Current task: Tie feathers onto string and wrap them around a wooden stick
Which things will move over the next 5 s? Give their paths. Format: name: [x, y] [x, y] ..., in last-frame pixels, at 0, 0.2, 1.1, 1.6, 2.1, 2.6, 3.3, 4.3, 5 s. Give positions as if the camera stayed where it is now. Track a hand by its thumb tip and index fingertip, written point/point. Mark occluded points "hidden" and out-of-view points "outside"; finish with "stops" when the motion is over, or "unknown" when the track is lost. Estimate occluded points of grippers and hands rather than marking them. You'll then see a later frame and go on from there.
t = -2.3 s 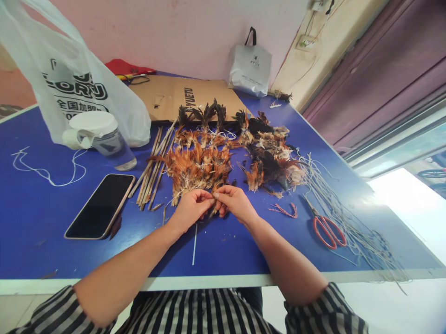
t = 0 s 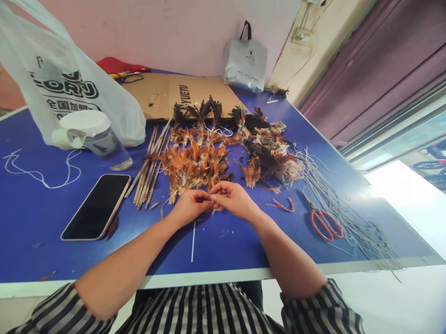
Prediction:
small brown and black feather bundle: [213, 202] [212, 203] [217, 194] [216, 193] [215, 192] [213, 197] [213, 198] [211, 198] [214, 195]
left hand: [219, 204]/[216, 203] [218, 206]/[216, 205] [214, 209]/[214, 206] [208, 205]/[211, 203] [209, 205]/[212, 204] [214, 206]/[212, 206] [214, 207]/[211, 207] [210, 209]/[212, 212] [212, 207]/[211, 213]
right hand: [211, 196]/[211, 196] [209, 200]/[208, 198] [224, 203]/[219, 205] [222, 207]/[222, 211] [221, 202]/[218, 206] [216, 197]/[210, 195] [217, 203]/[215, 206] stops

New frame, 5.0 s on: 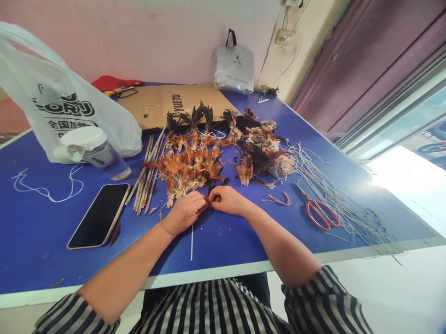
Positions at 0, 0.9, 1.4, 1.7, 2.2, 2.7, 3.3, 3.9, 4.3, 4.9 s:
left hand: [207, 206]/[207, 212] [205, 203]/[206, 206] [206, 203]/[207, 205] [206, 204]/[207, 207] [206, 204]/[207, 206] [205, 202]/[206, 205] [206, 204]/[207, 207] [200, 202]/[200, 206] [202, 204]/[203, 207] [205, 206]/[206, 208]
right hand: [214, 204]/[210, 205] [213, 201]/[208, 200] [213, 201]/[209, 201] [212, 203]/[208, 202] [213, 203]/[208, 202] [213, 204]/[210, 203] [213, 203]/[210, 203] [218, 207]/[214, 206] [219, 204]/[220, 203] [220, 205]/[218, 208]

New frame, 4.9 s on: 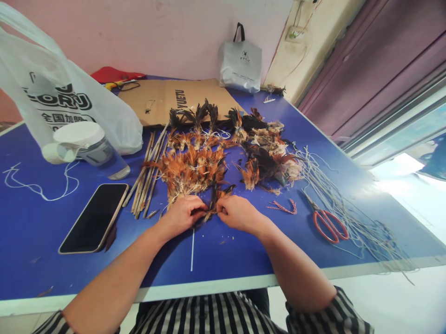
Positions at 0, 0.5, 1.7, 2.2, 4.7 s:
left hand: [208, 213]/[208, 213] [205, 209]/[203, 215] [208, 210]/[206, 217] [211, 206]/[208, 210] [213, 210]/[218, 209]
right hand: [223, 211]/[221, 214] [223, 213]/[223, 216] [221, 209]/[218, 213] [218, 199]/[217, 200] unknown

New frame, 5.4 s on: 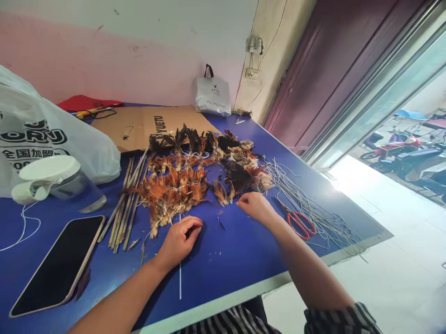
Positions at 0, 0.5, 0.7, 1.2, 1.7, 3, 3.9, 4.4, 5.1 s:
orange feather bunch with long dark plumes: [223, 191] [224, 190] [220, 193] [239, 191] [214, 196] [211, 196] [212, 195] [218, 195] [224, 193]
left hand: [200, 228]/[204, 228] [199, 230]/[204, 230] [200, 231]/[204, 231] [220, 210]/[221, 209] [215, 209]/[217, 210] [213, 214]/[209, 215] [209, 209]/[205, 212] [218, 218]/[211, 221] [218, 216]/[215, 217]
right hand: [238, 202]/[239, 206] [226, 199]/[228, 199] [230, 201]/[229, 201] [229, 199]/[235, 203] [214, 211]/[217, 216] [213, 214]/[213, 213] [218, 207]/[218, 205] [216, 210]/[218, 209] [215, 210]/[216, 210]

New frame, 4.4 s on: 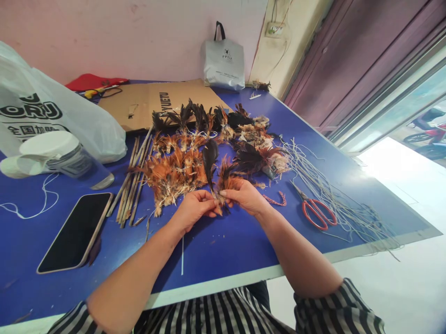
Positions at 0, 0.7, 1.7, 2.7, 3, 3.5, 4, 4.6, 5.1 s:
orange feather bunch with long dark plumes: [217, 176] [225, 174] [226, 176] [212, 170] [211, 170] [212, 169] [225, 172] [211, 168] [220, 169]
left hand: [222, 202]/[215, 205] [221, 199]/[219, 200] [222, 200]/[220, 200] [213, 194]/[212, 193] [212, 193]/[215, 190] [212, 194]/[213, 192] [217, 194]/[218, 192] [215, 192]/[214, 196] [222, 198]/[221, 206]
right hand: [220, 193]/[222, 192] [219, 193]/[220, 193] [216, 193]/[220, 192] [221, 191]/[218, 191] [222, 184]/[222, 188] [216, 190]/[216, 186] [218, 189]/[219, 186] [216, 190]/[218, 184] [217, 193]/[220, 195]

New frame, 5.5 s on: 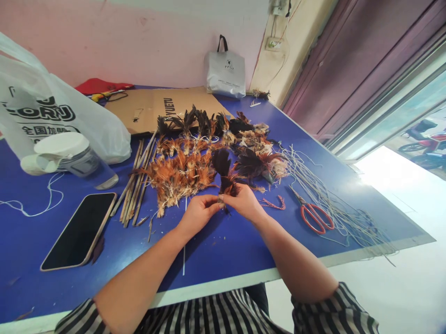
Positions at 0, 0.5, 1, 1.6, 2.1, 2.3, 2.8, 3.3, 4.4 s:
orange feather bunch with long dark plumes: [226, 174] [211, 174] [202, 174] [201, 172] [204, 173] [203, 174] [209, 173] [231, 172] [202, 172]
left hand: [225, 205]/[227, 201] [218, 196]/[221, 199] [209, 191]/[214, 191] [209, 190]/[213, 189] [214, 192]/[217, 192] [218, 194]/[220, 193] [221, 198]/[222, 200] [228, 208]/[228, 215] [216, 194]/[220, 194]
right hand: [220, 197]/[224, 198] [219, 194]/[222, 186] [212, 205]/[211, 196] [220, 201]/[219, 205] [221, 193]/[222, 197] [219, 196]/[218, 199] [221, 200]/[222, 193] [222, 197]/[225, 200] [214, 206]/[219, 173]

